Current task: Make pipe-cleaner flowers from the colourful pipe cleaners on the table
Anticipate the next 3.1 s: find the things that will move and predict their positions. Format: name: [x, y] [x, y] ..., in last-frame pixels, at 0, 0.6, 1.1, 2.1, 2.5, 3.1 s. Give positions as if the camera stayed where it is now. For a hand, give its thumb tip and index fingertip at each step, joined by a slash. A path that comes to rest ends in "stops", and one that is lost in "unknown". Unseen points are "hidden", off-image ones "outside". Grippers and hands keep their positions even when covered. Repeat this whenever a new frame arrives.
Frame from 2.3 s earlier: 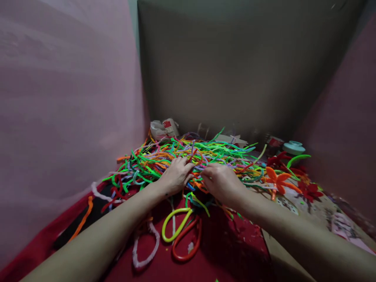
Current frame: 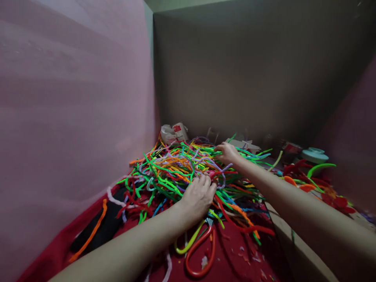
pile of colourful pipe cleaners: [191, 171] [200, 170] [201, 176] [199, 172] [200, 171] [195, 173]
bright pink pipe cleaner: hidden hidden hidden [215, 188] [215, 185] [236, 169]
bent lavender pipe cleaner: [221, 173] [205, 187] [207, 188] [198, 228] stops
left hand: [211, 192]/[214, 183] [194, 177]/[208, 164] [174, 166]/[177, 165] [197, 198]/[197, 197] [197, 198]/[198, 195] [200, 199]/[202, 196]
right hand: [216, 155]/[214, 151] [204, 192]/[199, 180] [210, 191]/[205, 192] [227, 186]/[217, 188] [221, 180]/[216, 184] [233, 165]/[228, 166]

